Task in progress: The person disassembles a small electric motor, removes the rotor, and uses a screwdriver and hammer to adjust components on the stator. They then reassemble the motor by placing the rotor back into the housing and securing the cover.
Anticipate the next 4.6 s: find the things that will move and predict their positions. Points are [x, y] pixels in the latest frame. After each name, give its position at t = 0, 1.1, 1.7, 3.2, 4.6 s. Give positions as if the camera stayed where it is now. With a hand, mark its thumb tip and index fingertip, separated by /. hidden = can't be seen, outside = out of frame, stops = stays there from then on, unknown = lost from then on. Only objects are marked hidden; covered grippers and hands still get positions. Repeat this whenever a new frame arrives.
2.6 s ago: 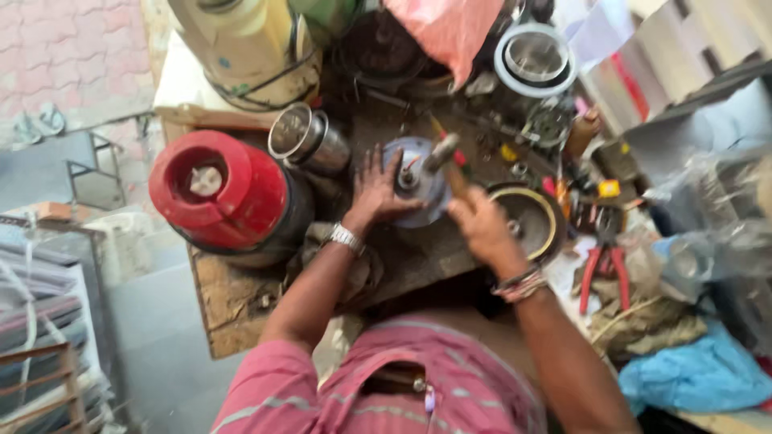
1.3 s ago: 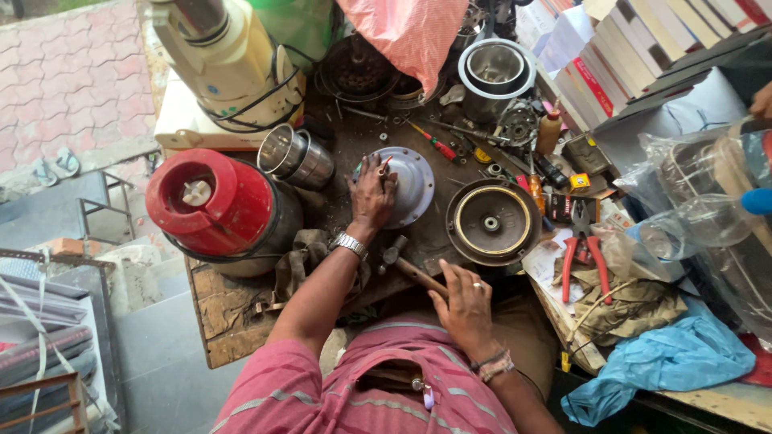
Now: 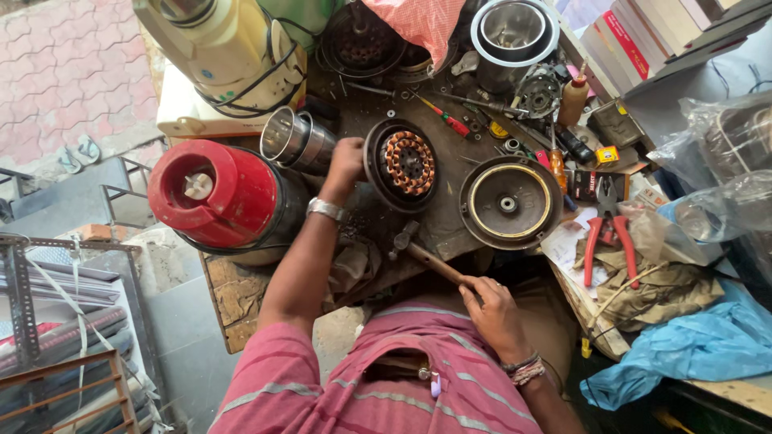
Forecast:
motor cover with copper-wound stator: [402, 165] [402, 158] [398, 155] [397, 103] [397, 103]
dark round motor housing: [510, 203] [509, 200] [506, 200] [466, 206] [367, 190]
brass-colored rotor ring: [510, 200] [510, 200] [507, 198] [498, 188] [455, 168]
left hand: [371, 142]/[376, 158] [387, 178]/[363, 151] [389, 189]/[355, 162] [434, 213]/[416, 191] [453, 168]/[448, 145]
right hand: [463, 289]/[465, 278] [484, 247]/[496, 223] [486, 245]/[492, 223] [512, 188]/[509, 177] [433, 225]/[438, 191]

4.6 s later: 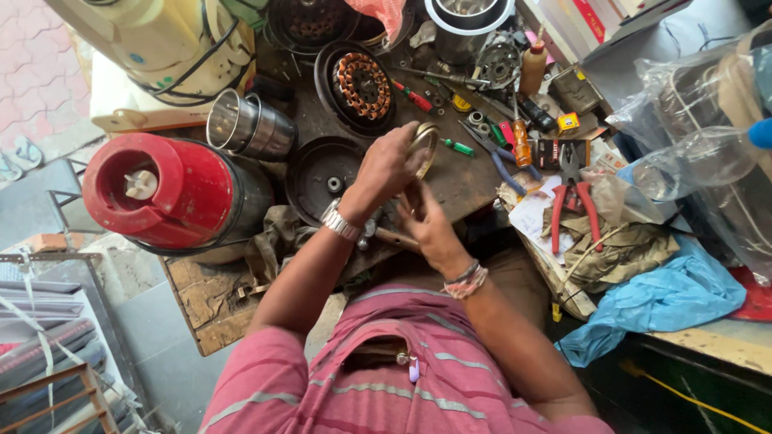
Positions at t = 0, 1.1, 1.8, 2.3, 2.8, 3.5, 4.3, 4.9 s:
small pink tool: hidden [459, 161] hidden hidden [439, 167] [451, 161] [467, 154] [490, 165]
left hand: [422, 151]/[415, 127] [430, 138]/[430, 125] [431, 151]/[430, 137] [439, 154]/[433, 136] [439, 146]/[437, 130] [442, 144]/[438, 132] [437, 141]/[430, 129] [435, 143]/[430, 130]
right hand: [406, 212]/[410, 176] [465, 156]/[466, 155] [424, 180]/[427, 177] [423, 185]/[428, 185] [435, 172]/[440, 169] [431, 175]/[436, 174] [465, 158]/[470, 154] [410, 260]/[412, 236]

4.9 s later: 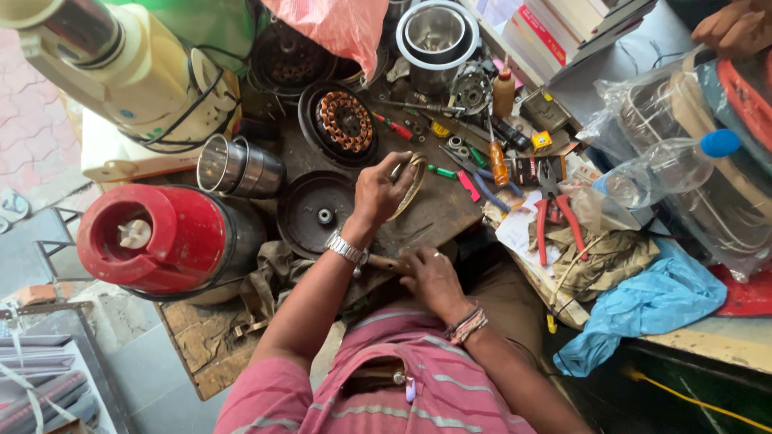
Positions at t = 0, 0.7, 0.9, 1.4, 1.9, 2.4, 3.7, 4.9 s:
wooden-handled hammer: [388, 264] [447, 240] [440, 230] [443, 235] stops
right hand: [403, 283]/[402, 259] [456, 259]/[462, 240] [452, 247]/[458, 229] [437, 278]/[435, 269] [440, 272]/[439, 262] [426, 285]/[426, 272] [412, 296]/[401, 283] [469, 246]/[474, 228]

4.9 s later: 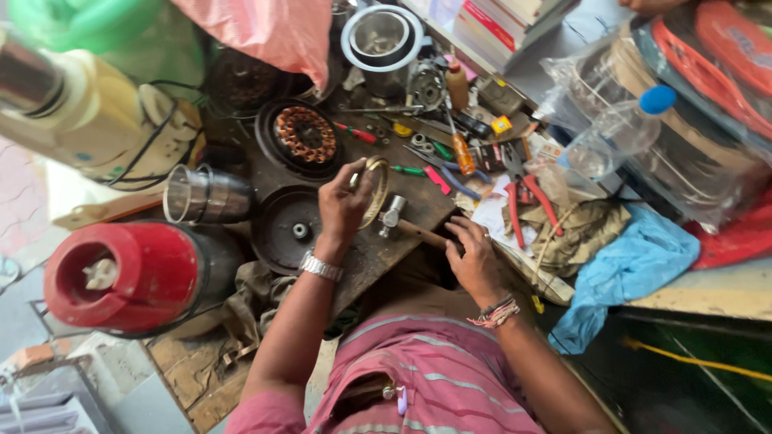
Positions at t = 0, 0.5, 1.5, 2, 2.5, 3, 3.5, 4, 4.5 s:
brass-colored rotor ring: [373, 190] [372, 188] [373, 188] [377, 185] [379, 193] [378, 176] [381, 175] [375, 176] [398, 202]
grey-brown rag: [259, 299] [259, 299] [259, 299] [256, 299] [254, 307] [389, 208] [385, 193] [391, 225] [415, 207]
left hand: [369, 173]/[363, 159] [369, 170]/[363, 157] [373, 172]/[367, 158] [386, 176]/[377, 164] [390, 175]/[382, 162] [386, 167]/[380, 155] [394, 173]/[389, 162] [386, 168]/[378, 159] [391, 198]/[376, 176]
right hand: [448, 241]/[449, 223] [564, 223]/[572, 210] [471, 286]/[474, 263] [327, 337]/[321, 322] [319, 310]/[303, 300] [395, 216]/[391, 213] [393, 215]/[391, 215] [386, 226]/[387, 215] [386, 190]/[397, 178]

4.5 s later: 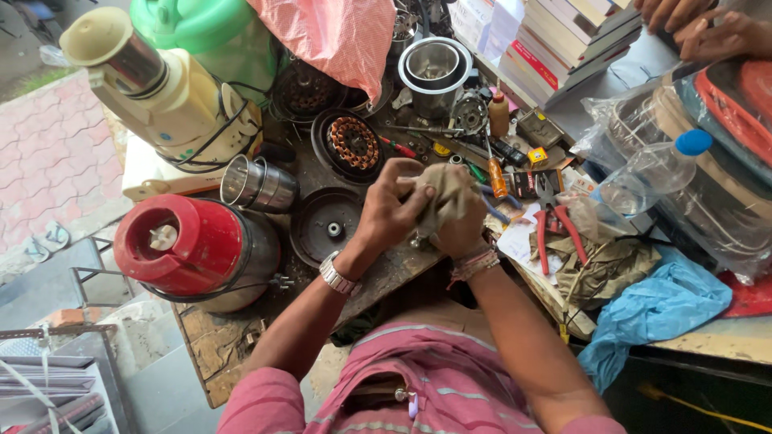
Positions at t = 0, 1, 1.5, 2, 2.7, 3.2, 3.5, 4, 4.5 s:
brass-colored rotor ring: [434, 193] [432, 156] [425, 167] [433, 150] [425, 142] [443, 152] [436, 149] [434, 157] [433, 162]
grey-brown rag: [449, 200] [424, 205] [449, 141] [433, 188] [434, 170] [420, 205] [425, 184] [409, 215] [390, 291]
left hand: [428, 187]/[418, 166] [424, 171]/[400, 161] [407, 145]/[404, 136] [412, 161]/[400, 148] [394, 133]/[397, 128] [412, 156]/[406, 148] [413, 151]/[412, 140] [402, 156]/[390, 139] [403, 151]/[394, 130]
right hand: [422, 185]/[434, 176] [413, 197]/[403, 193] [439, 171]/[444, 155] [413, 192]/[416, 164] [431, 163]/[434, 154] [430, 181]/[423, 177] [436, 168]/[439, 161] [408, 201]/[392, 200] [379, 275]/[363, 265]

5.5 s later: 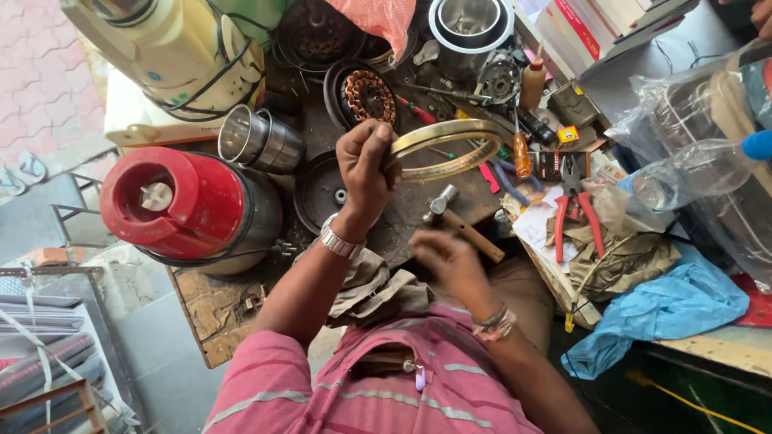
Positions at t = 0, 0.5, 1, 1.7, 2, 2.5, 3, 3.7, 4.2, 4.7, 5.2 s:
brass-colored rotor ring: [445, 149] [449, 177] [423, 156] [418, 157] [410, 164] [417, 168] [419, 166] [415, 165] [420, 165] [419, 162] [435, 147]
left hand: [380, 126]/[389, 150] [427, 176]/[422, 181] [416, 147]/[413, 156] [424, 150]/[418, 139] [421, 147]/[418, 144] [417, 146]/[417, 144] [422, 149]/[423, 143] [421, 145]/[420, 140] [422, 142]/[423, 138] [423, 137]/[425, 133] [437, 130]/[435, 122]
right hand: [416, 251]/[413, 236] [451, 170]/[445, 165] [446, 220]/[454, 195] [441, 267]/[442, 255] [452, 266]/[452, 264] [451, 263]/[451, 262] [451, 265]/[452, 263] [450, 265]/[450, 260] [468, 174]/[469, 160] [461, 157]/[459, 154] [454, 176]/[452, 164]

